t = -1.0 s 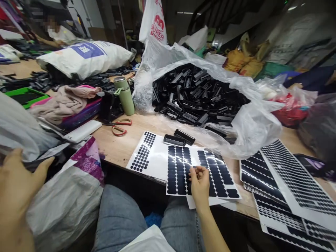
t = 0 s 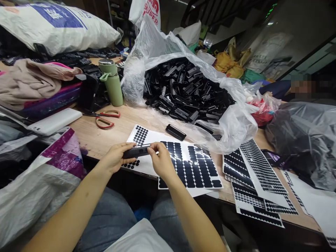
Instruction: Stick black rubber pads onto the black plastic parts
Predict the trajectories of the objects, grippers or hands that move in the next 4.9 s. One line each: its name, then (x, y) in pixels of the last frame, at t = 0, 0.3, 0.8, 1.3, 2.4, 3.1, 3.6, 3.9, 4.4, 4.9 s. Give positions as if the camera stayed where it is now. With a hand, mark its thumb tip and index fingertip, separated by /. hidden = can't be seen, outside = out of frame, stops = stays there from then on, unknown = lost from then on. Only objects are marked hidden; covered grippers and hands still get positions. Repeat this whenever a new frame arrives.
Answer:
black plastic part: (136, 151) (144, 157) (163, 163) (165, 165) (164, 165) (163, 164) hidden hidden hidden hidden
black plastic part: (176, 132) (176, 132) (176, 132) (176, 132) (176, 132) (176, 132) (176, 132) (177, 133) (135, 128) (133, 155)
left hand: (135, 144)/(136, 144) (144, 149)/(146, 149) (159, 153)/(161, 155) (166, 166)/(164, 158) stops
right hand: (150, 148)/(149, 151) (155, 152)/(154, 155) (186, 156)/(189, 157) (191, 160)/(191, 163) (180, 163)/(179, 166) (179, 162)/(182, 164) (181, 163)/(184, 162) (177, 166)/(178, 169) (141, 161)/(139, 160) (147, 157)/(145, 159)

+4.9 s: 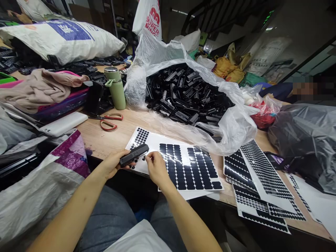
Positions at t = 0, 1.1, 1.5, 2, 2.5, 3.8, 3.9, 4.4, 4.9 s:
black plastic part: (134, 155) (150, 159) (154, 163) (155, 166) (155, 168) (163, 165) (162, 166) stops
left hand: (132, 151)/(134, 153) (150, 153)/(149, 155) (159, 162)/(161, 162) (155, 157)/(158, 155) (155, 160)/(158, 156) (163, 160)/(164, 157) stops
right hand: (147, 156)/(146, 159) (156, 158)/(158, 161) (162, 155)/(161, 158) (165, 163)/(164, 167) (165, 166)/(163, 170) (175, 164)/(174, 167) (167, 165)/(167, 168) stops

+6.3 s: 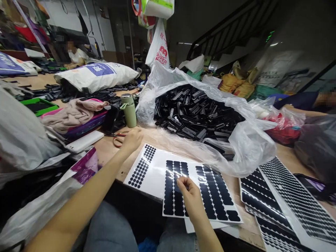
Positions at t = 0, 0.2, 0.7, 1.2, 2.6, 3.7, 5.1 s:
black plastic part: hidden hidden (171, 156) (170, 177) (175, 182) (175, 183) hidden
left hand: (142, 135)/(142, 131) (163, 122)/(162, 119) (165, 151)/(168, 151) (169, 171)/(172, 170) (173, 182)/(173, 176) (173, 182)/(173, 175) (155, 133)/(152, 127)
right hand: (179, 179)/(178, 183) (192, 187)/(190, 191) (184, 169)/(183, 172) (180, 173)/(178, 177) (202, 189)/(201, 192) (189, 183)/(188, 186) (186, 185)/(187, 187)

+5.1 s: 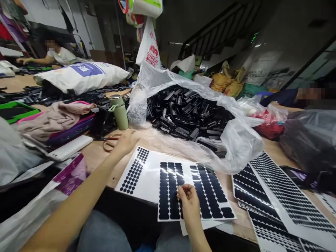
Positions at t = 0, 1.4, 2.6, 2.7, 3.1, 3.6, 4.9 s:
black plastic part: hidden (137, 146) (117, 182) (117, 183) (118, 182) (163, 185) (156, 185)
left hand: (147, 135)/(144, 129) (136, 153)/(136, 146) (122, 186)/(121, 176) (122, 187)/(122, 177) (123, 186)/(122, 176) (162, 190)/(162, 179) (162, 190)/(163, 180)
right hand: (180, 187)/(182, 188) (152, 126)/(157, 122) (129, 177)/(128, 180) (129, 177)/(128, 179) (132, 176)/(133, 175) (182, 175)/(183, 175) (162, 185)/(161, 189)

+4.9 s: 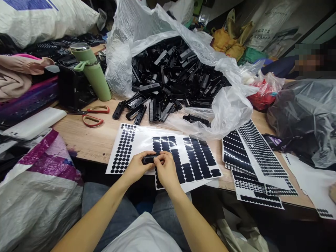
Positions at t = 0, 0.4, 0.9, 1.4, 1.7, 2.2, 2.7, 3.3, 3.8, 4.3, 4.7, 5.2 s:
black plastic part: (150, 159) (151, 159) outside hidden hidden hidden hidden hidden hidden hidden hidden hidden
black plastic part: (119, 110) (119, 110) (119, 110) (111, 116) (106, 120) (133, 146) (143, 147) (154, 156) (154, 157) (154, 159) (155, 160) (127, 120)
left hand: (156, 163)/(157, 153) (156, 163)/(156, 153) (7, 168)/outside unknown
right hand: (157, 158)/(155, 162) (157, 158)/(155, 161) (165, 156)/(172, 153) (139, 149)/(139, 149) (132, 142)/(131, 142) (138, 143)/(138, 147) (150, 146)/(149, 148) (175, 144)/(175, 144) (172, 153)/(173, 156) (171, 156)/(173, 160) (172, 157)/(172, 160) (179, 150)/(183, 149)

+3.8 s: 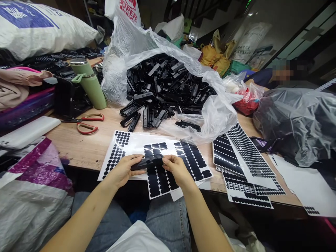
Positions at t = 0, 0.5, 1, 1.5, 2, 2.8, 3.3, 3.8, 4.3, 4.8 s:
black plastic part: (148, 162) (148, 164) (149, 165) (122, 127) hidden hidden hidden hidden hidden hidden
black plastic part: (134, 122) (134, 122) (134, 122) (134, 122) (111, 121) (133, 152) (140, 158) (141, 159) (142, 162) (142, 164)
left hand: (144, 156)/(145, 155) (145, 158)/(147, 157) (145, 159)/(147, 157) (131, 133)/(135, 129) (106, 116)/(106, 119) (129, 144)/(131, 145) (134, 150)/(134, 152) (134, 152)/(135, 153) (137, 153)/(137, 155) (137, 155)/(138, 158)
right hand: (163, 157)/(165, 160) (162, 160)/(165, 163) (164, 161)/(165, 164) (170, 154)/(175, 153) (126, 145)/(127, 142) (141, 147)/(139, 149) (165, 148)/(166, 147) (165, 148)/(165, 151) (159, 157)/(162, 161) (157, 158)/(160, 162)

